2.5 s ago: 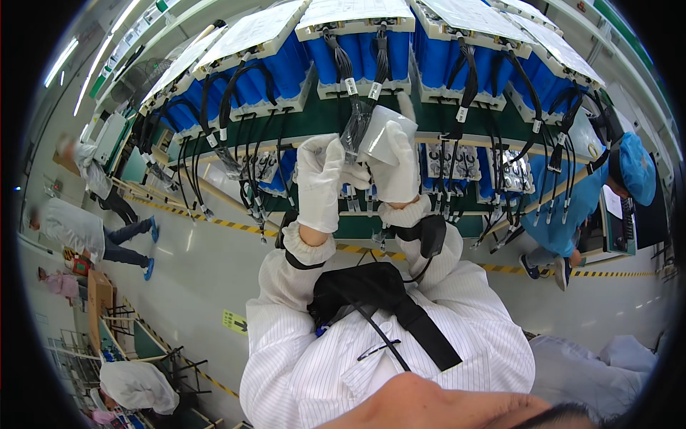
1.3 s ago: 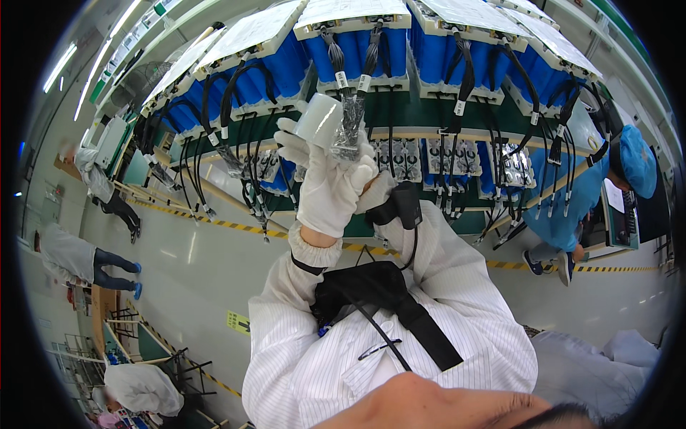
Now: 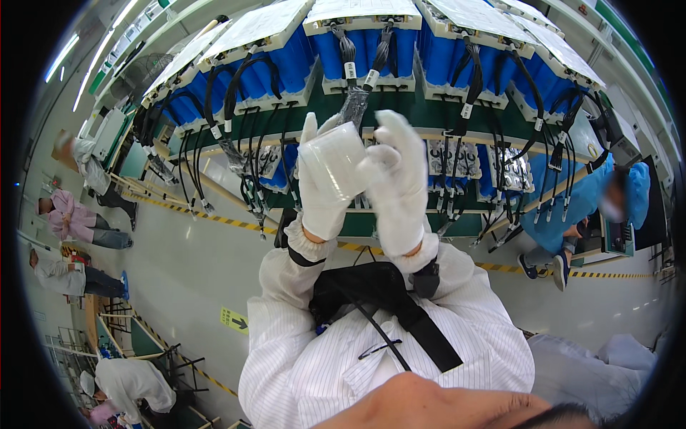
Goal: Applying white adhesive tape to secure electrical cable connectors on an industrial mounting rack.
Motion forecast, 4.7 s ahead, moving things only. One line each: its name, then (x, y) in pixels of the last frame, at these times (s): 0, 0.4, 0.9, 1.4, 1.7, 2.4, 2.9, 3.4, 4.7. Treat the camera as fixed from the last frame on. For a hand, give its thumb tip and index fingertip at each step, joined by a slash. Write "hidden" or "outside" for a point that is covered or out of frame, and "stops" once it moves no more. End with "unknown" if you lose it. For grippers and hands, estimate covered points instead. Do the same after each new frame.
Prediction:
roll of white translucent tape: (334, 161) (311, 154) (303, 149) (310, 119) (280, 110) (295, 163) (279, 173) (394, 205) (453, 158)
pair of black cables with connectors: (355, 105) (354, 105) (353, 112) (364, 111) (363, 103) (365, 109) (366, 117) (372, 118) (372, 118)
pair of black cables with connectors: (463, 122) (463, 122) (463, 122) (463, 122) (463, 122) (463, 122) (463, 122) (463, 122) (491, 149)
left hand: (332, 151)/(327, 114) (322, 139)/(312, 119) (305, 152)/(306, 129) (327, 118)/(317, 107) (283, 98)/(281, 89) (325, 154)/(324, 140) (326, 172)/(317, 163) (420, 196)/(398, 164) (458, 162)/(456, 144)
right hand: (351, 171)/(381, 116) (347, 122)/(335, 123) (336, 126)/(326, 124) (358, 116)/(341, 121) (375, 120)/(343, 134) (367, 116)/(333, 121) (390, 113)/(358, 111) (439, 199)/(406, 171) (504, 162)/(497, 160)

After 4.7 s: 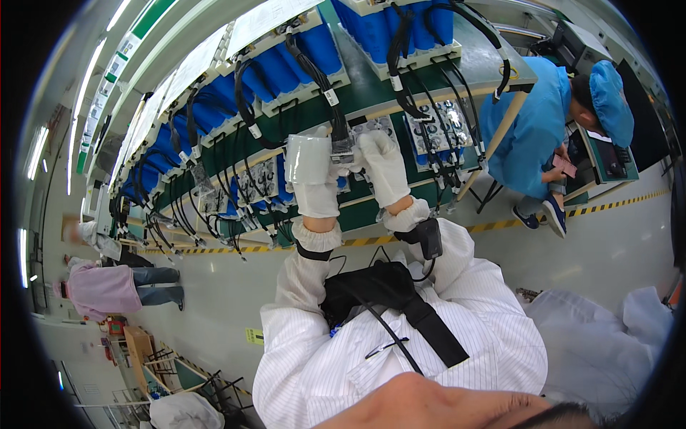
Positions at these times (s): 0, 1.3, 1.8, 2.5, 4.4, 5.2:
roll of white translucent tape: (309, 159) (327, 176) (315, 184) (303, 186) (298, 183) (276, 133)
pair of black cables with connectors: (340, 134) (328, 130) (291, 147) (293, 130) (295, 131) (292, 121)
left hand: (311, 161)/(312, 142) (276, 169)/(280, 163) (278, 150)/(277, 147) (270, 182)/(264, 171) (288, 184)/(287, 175) (298, 166)/(302, 148)
right hand: (360, 141)/(357, 140) (319, 143)/(323, 133) (300, 144)/(298, 138) (272, 150)/(289, 153) (295, 159)/(292, 148) (265, 150)/(268, 111)

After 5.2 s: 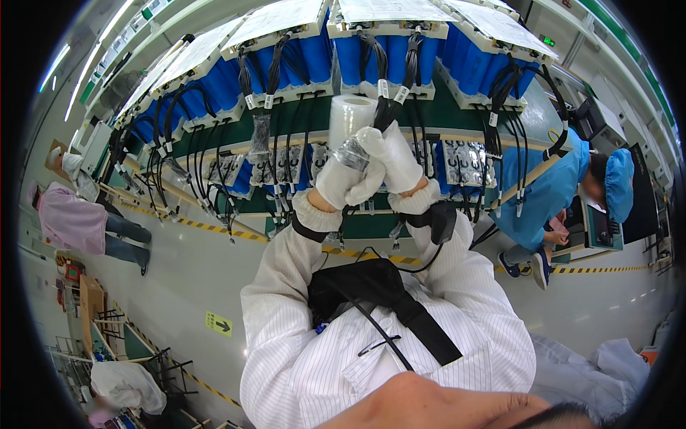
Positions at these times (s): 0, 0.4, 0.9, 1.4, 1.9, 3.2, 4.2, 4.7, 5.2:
roll of white translucent tape: (352, 120) (383, 124) (406, 146) (339, 109) (332, 139) (367, 129) (417, 168) (409, 176) (427, 213)
pair of black cables with connectors: (384, 115) (386, 118) (376, 131) (372, 99) (371, 134) (384, 131) (389, 120) (382, 127) (382, 137)
left hand: (365, 161)/(373, 144) (348, 142)/(357, 124) (351, 143)/(369, 138) (359, 167)/(363, 136) (342, 160)/(370, 147) (380, 158)/(379, 139) (394, 139)/(399, 117) (399, 137)/(389, 128) (366, 117)/(403, 136)
right hand: (363, 132)/(358, 95) (363, 135)/(395, 102) (405, 154)/(432, 119) (319, 171)/(320, 132) (372, 146)/(360, 128) (393, 131)/(387, 110) (390, 183)/(442, 137) (390, 172)/(428, 140) (430, 204)/(437, 174)

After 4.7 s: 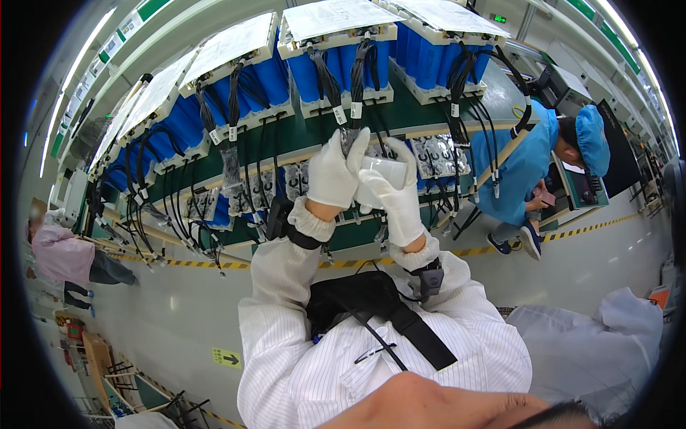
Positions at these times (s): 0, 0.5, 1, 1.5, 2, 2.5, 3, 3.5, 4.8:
roll of white translucent tape: (383, 180) (407, 213) (409, 199) (392, 202) (414, 190) (432, 187) (444, 190) (428, 169) (406, 178)
left hand: (366, 143)/(355, 136) (331, 130)/(371, 142) (326, 144)/(365, 177) (398, 209)/(378, 162) (420, 197)/(388, 154) (438, 186)/(407, 151) (448, 184)/(426, 147) (429, 160)/(410, 133) (413, 176)/(409, 161)
right hand: (363, 180)/(395, 141) (407, 204)/(409, 173) (435, 189)/(407, 177) (426, 190)/(390, 183) (413, 213)/(436, 201) (464, 189)/(469, 187) (463, 191)/(475, 183) (478, 177)/(452, 166) (445, 162)/(441, 153)

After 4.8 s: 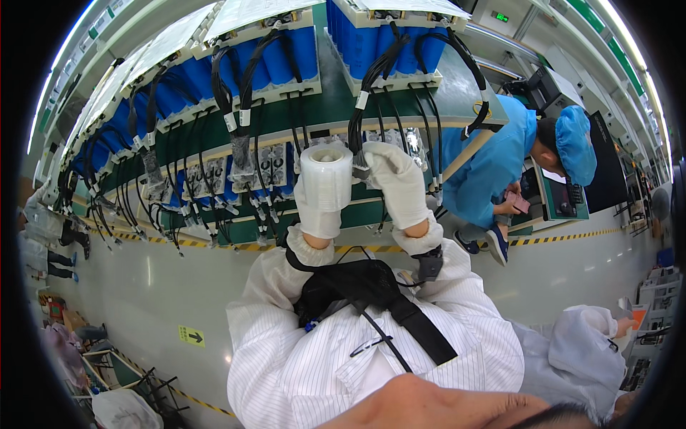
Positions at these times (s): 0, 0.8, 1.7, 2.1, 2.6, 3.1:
roll of white translucent tape: (326, 177) (357, 180) hidden hidden hidden (438, 181)
black cable with white label: (357, 123) (361, 115) (384, 94) (376, 98) (389, 102) hidden
black cable with connector: (483, 107) (483, 107) (500, 106) (475, 78) (518, 112) (452, 103)
left hand: (333, 175)/(332, 158) (367, 181)/(373, 195) (513, 116)/(489, 111) (502, 108)/(485, 109) (523, 121)/(510, 124) (461, 89)/(459, 102)
right hand: (365, 163)/(364, 152) (351, 151)/(351, 143) (400, 151)/(398, 141) (392, 150)/(389, 148) (388, 150)/(388, 133) (443, 135)/(433, 130)

